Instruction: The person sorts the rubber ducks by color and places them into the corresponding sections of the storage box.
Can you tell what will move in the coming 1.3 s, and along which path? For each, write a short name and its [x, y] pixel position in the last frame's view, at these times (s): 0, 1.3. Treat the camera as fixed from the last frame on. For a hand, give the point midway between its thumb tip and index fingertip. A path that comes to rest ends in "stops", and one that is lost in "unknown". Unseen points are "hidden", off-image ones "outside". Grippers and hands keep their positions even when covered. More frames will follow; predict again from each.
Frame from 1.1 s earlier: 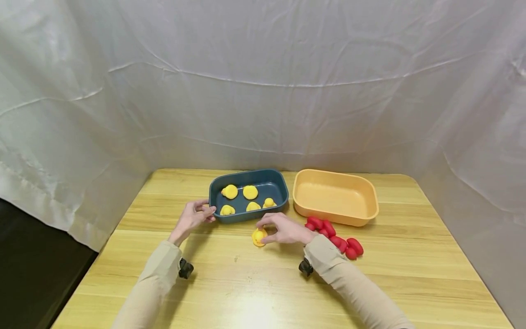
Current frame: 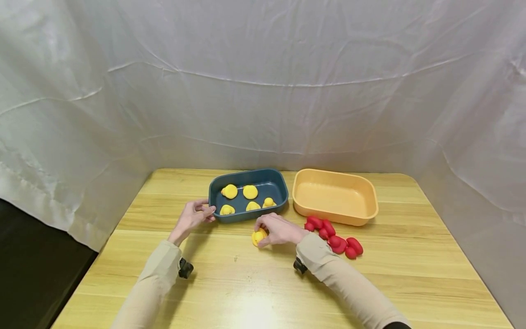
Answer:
yellow rubber duck: [260, 238] [253, 226]
right hand: [259, 240] [255, 226]

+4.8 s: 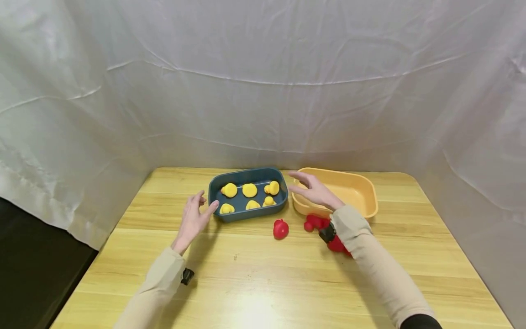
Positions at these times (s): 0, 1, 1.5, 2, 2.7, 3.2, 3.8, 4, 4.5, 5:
red rubber duck: [281, 229] [281, 229] [281, 229] [281, 229] [282, 229] [282, 229] [282, 226] [283, 224] [283, 219] [289, 209]
left hand: [212, 197] [255, 212] [277, 226] [282, 227] [281, 226] [281, 226] [283, 224] [284, 224] [285, 220] [291, 209]
right hand: [290, 181] [350, 189] [380, 200] [377, 203] stops

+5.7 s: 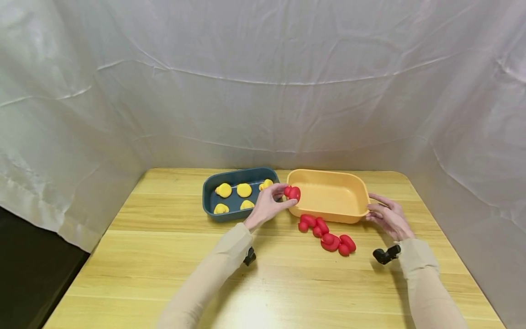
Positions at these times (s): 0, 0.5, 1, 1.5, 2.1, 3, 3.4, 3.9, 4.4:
red rubber duck: [292, 194] [298, 188] [302, 188] [323, 206] stops
left hand: [294, 194] [301, 188] [305, 188] [303, 186] [296, 211] [305, 226] [305, 227] [307, 230] [310, 234]

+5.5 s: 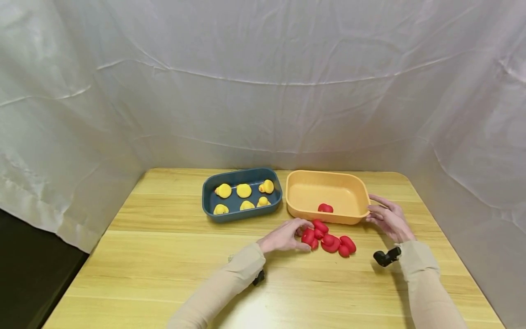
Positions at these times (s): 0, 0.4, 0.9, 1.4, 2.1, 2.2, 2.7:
red rubber duck: [310, 239] [306, 235] [299, 225] [296, 210] [298, 199] [299, 197] [300, 193]
left hand: [314, 239] [310, 235] [302, 226] [299, 211] [302, 198] [302, 196] [304, 191]

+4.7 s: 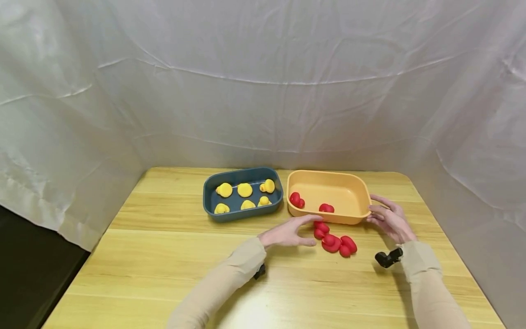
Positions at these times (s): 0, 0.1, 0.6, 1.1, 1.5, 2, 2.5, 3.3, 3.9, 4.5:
red rubber duck: [321, 229] [321, 229] [319, 230] [315, 233] [312, 235] [312, 235] [312, 233] [309, 223] [308, 209] [310, 197]
left hand: [322, 230] [322, 230] [320, 232] [320, 235] [319, 232] [318, 233] [318, 231] [312, 223] [313, 208] [314, 196]

